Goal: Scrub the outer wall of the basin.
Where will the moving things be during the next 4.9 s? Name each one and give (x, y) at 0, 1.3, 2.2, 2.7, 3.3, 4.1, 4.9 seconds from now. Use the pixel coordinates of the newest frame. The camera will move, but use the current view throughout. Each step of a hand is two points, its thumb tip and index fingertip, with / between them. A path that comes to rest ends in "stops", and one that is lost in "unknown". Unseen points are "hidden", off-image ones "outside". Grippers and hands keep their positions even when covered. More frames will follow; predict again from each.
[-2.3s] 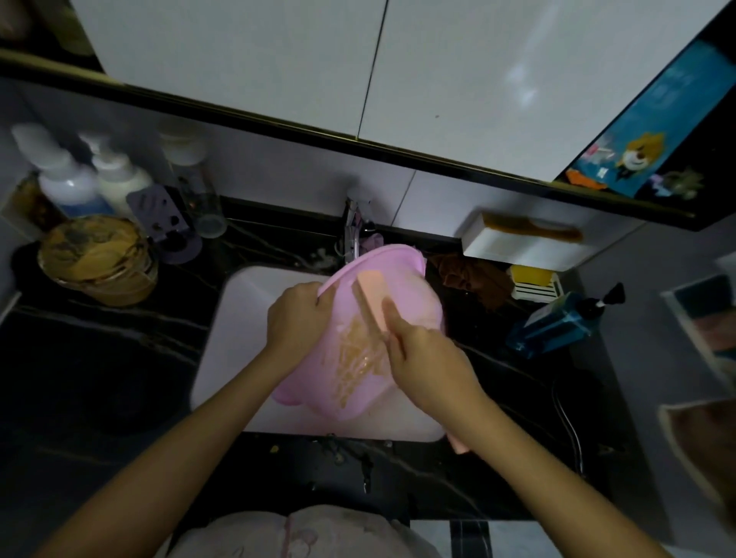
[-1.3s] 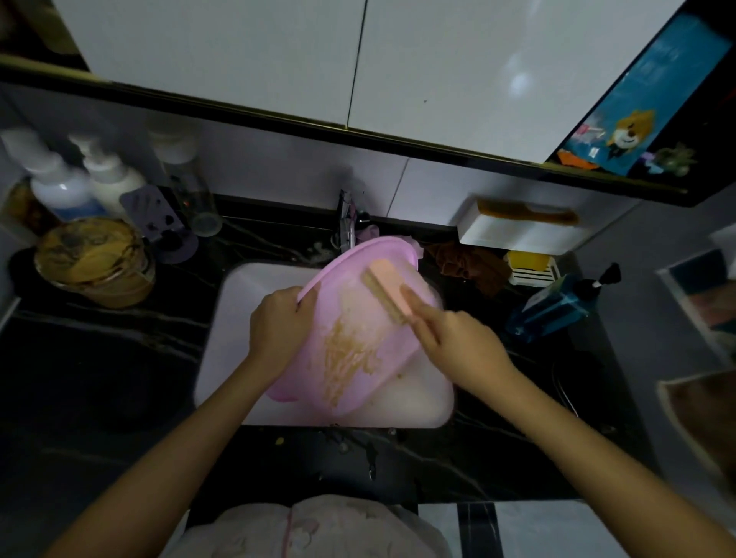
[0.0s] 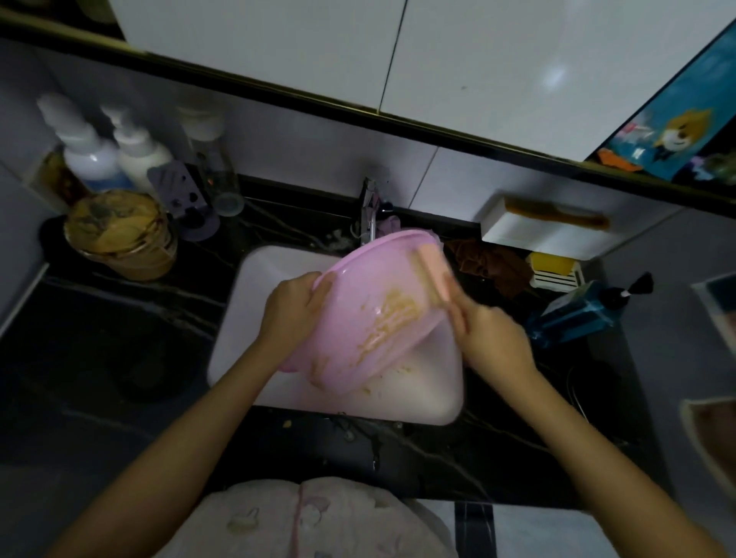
pink plastic basin: (366, 308) (370, 305) (364, 307) (373, 314) (384, 322) (400, 322) (388, 316)
peach scrub brush: (435, 276) (452, 295) (420, 311) (412, 341) (475, 306) (456, 270) (402, 296)
left hand: (329, 274)/(319, 299) (337, 260)/(315, 292) (321, 259)/(303, 295) (325, 277)/(314, 316) (335, 290)/(320, 326) (366, 290)/(348, 320) (356, 280)/(340, 313)
right hand: (446, 301)/(446, 264) (444, 320)/(457, 295) (399, 343)/(428, 319) (388, 371)/(415, 343) (469, 322)/(476, 305) (460, 281)/(455, 289) (416, 331)/(420, 286)

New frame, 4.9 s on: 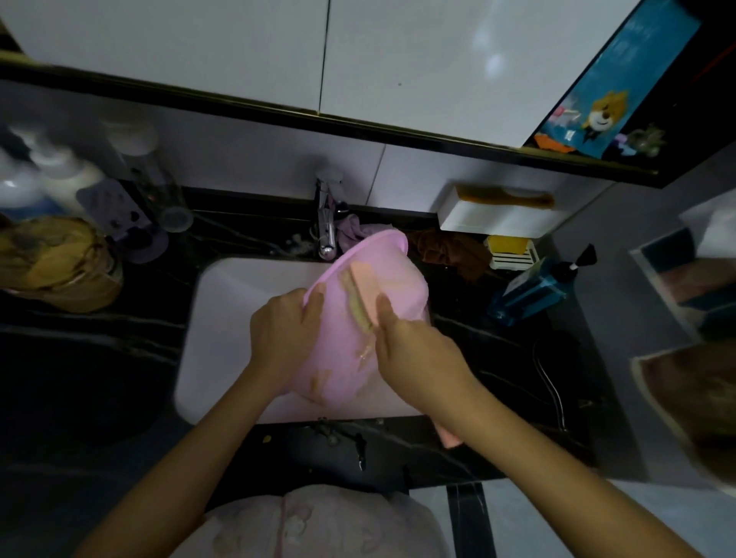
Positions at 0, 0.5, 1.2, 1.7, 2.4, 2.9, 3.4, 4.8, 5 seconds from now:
pink plastic basin: (354, 318) (348, 318) (340, 311) (331, 309) (329, 308) (330, 306) (343, 307) (351, 314) (358, 317)
peach scrub brush: (365, 297) (395, 277) (395, 274) (353, 306) (407, 293) (376, 288) (398, 316) (418, 285) (425, 282)
left hand: (317, 286)/(305, 321) (309, 292)/(301, 322) (271, 311)/(279, 331) (264, 280)/(270, 301) (265, 281)/(272, 299) (261, 280)/(267, 301) (282, 281)/(283, 307) (298, 294)/(287, 320) (315, 294)/(301, 320)
right hand: (382, 330)/(381, 284) (402, 305)/(405, 268) (401, 303)/(408, 269) (368, 348)/(372, 307) (394, 321)/(411, 295) (369, 329)/(390, 297) (376, 345)/(405, 318) (418, 305)/(418, 284) (428, 297)/(428, 277)

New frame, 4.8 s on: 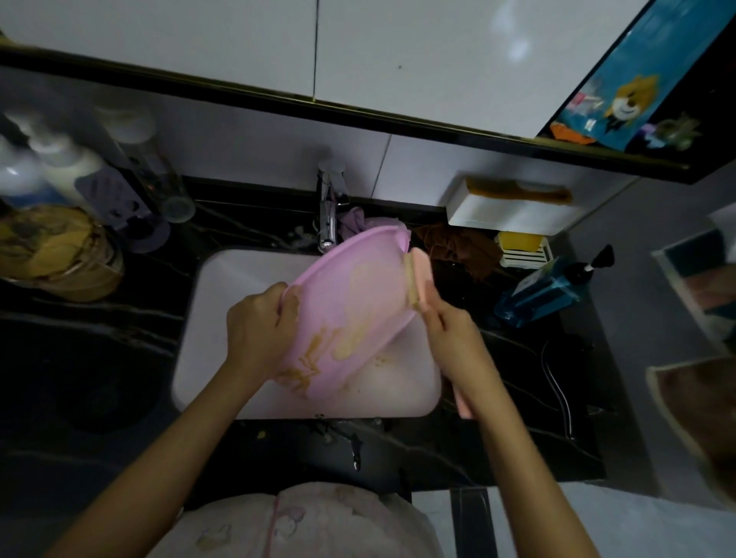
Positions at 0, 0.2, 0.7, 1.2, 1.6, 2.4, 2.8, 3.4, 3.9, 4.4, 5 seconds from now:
pink plastic basin: (348, 311) (355, 314) (354, 312) (350, 311) (345, 312) (347, 308) (344, 308) (332, 300) stops
peach scrub brush: (420, 282) (427, 280) (366, 301) (392, 283) (379, 276) (417, 272) (379, 288) (430, 287) (405, 273) (390, 279) (353, 293)
left hand: (293, 289)/(282, 315) (310, 289)/(297, 316) (317, 279)/(302, 308) (311, 272)/(299, 291) (301, 272)/(290, 296) (313, 266)/(301, 290) (317, 262)/(307, 284) (293, 246)/(280, 277) (292, 244)/(279, 278) (299, 243)/(287, 275) (292, 257)/(291, 264)
right hand: (419, 303)/(420, 280) (430, 295)/(431, 273) (375, 338)/(381, 294) (400, 316)/(406, 278) (391, 305)/(395, 274) (417, 298)/(428, 264) (377, 333)/(388, 294) (428, 315)/(443, 288) (408, 299)/(415, 274) (381, 317)/(395, 282) (358, 338)/(368, 294)

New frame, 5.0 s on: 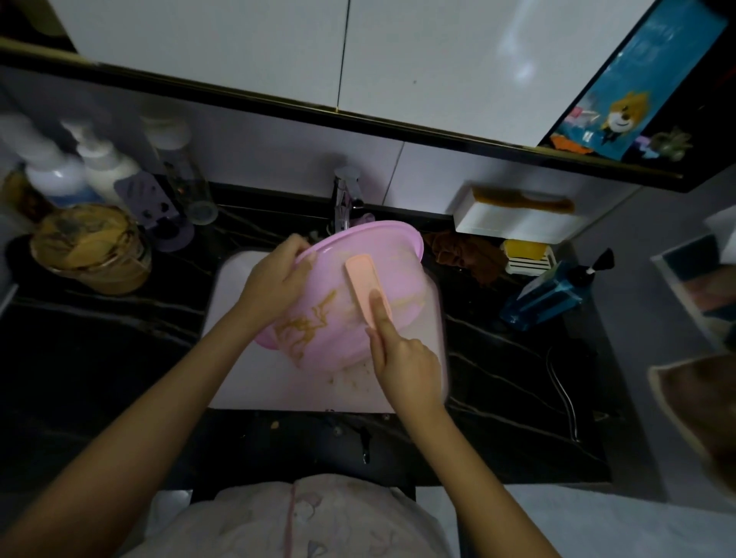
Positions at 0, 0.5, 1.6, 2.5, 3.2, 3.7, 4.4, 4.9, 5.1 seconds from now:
pink plastic basin: (345, 296) (345, 304) (346, 296) (338, 299) (346, 302) (351, 305) (342, 312) (340, 306) (341, 305)
peach scrub brush: (367, 289) (341, 301) (400, 293) (394, 290) (398, 274) (400, 258) (395, 272) (394, 287) (363, 287)
left hand: (312, 254)/(309, 262) (293, 272)/(292, 292) (303, 255)/(304, 273) (286, 253)/(288, 279) (291, 265)/(293, 283) (314, 263)/(313, 286) (295, 287)/(293, 313) (295, 267)/(305, 279) (304, 261)/(308, 281)
right hand: (371, 330)/(380, 290) (352, 337)/(359, 293) (404, 326)/(416, 289) (384, 325)/(408, 297) (410, 296)/(410, 267) (400, 281)/(409, 247) (391, 294)/(403, 262) (409, 311)/(412, 276) (375, 323)/(377, 283)

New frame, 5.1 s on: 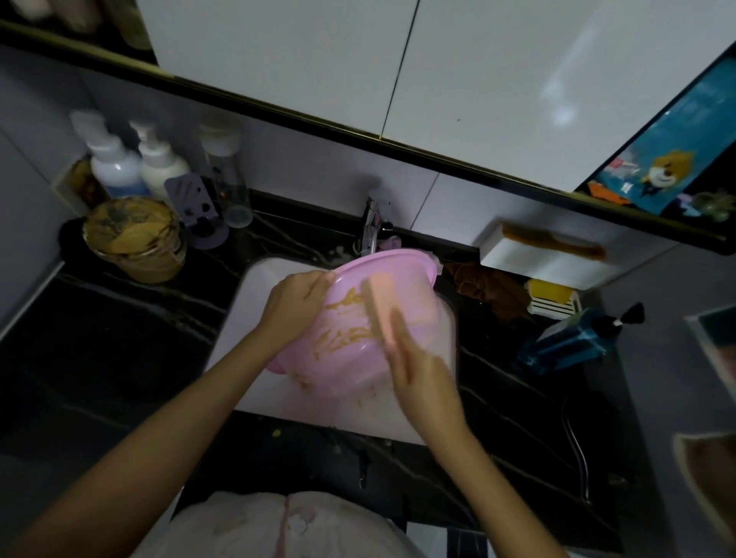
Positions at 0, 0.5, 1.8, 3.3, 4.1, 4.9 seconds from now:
pink plastic basin: (359, 322) (359, 317) (354, 320) (332, 320) (357, 321) (345, 313)
peach scrub brush: (383, 307) (442, 308) (405, 330) (380, 295) (430, 307) (361, 316)
left hand: (329, 274)/(329, 294) (327, 267)/(320, 295) (320, 267)/(314, 297) (270, 286)/(260, 320) (348, 266)/(324, 291) (329, 251)/(299, 281)
right hand: (390, 345)/(397, 304) (444, 331)/(453, 306) (417, 361)/(414, 331) (379, 336)/(394, 297) (434, 333)/(443, 304) (361, 357)/(379, 316)

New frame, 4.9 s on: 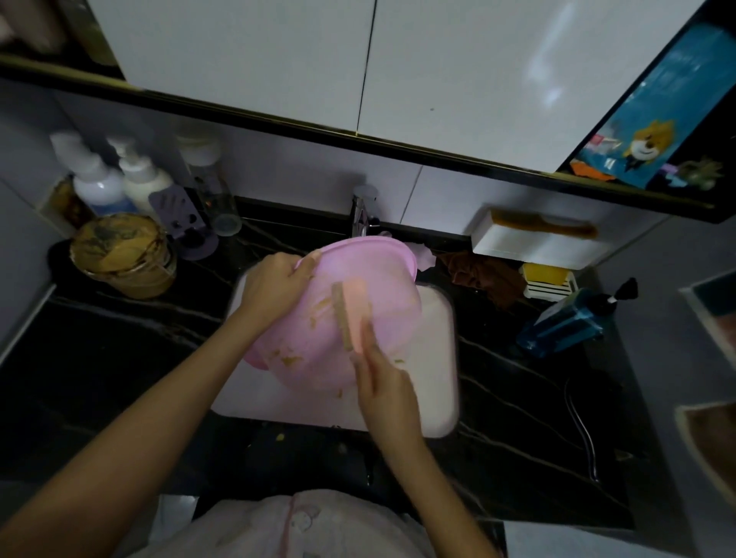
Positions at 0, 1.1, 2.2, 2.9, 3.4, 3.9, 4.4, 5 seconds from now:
pink plastic basin: (338, 313) (340, 308) (360, 336) (355, 331) (353, 331) (355, 336) (360, 335) (361, 333)
peach scrub brush: (353, 315) (392, 261) (403, 298) (409, 295) (356, 343) (432, 323) (374, 300) (388, 301)
left hand: (316, 252)/(289, 285) (315, 250)/(316, 258) (317, 290)/(309, 322) (349, 259)/(327, 289) (337, 262)/(320, 294) (342, 271)/(321, 301) (350, 273)/(328, 304) (348, 269)/(328, 299)
right hand: (356, 355)/(372, 313) (406, 274)/(410, 248) (420, 318)/(419, 282) (409, 327)/(423, 292) (355, 377)/(380, 337) (428, 347)/(451, 314) (378, 335)/(392, 297) (401, 325)/(401, 286)

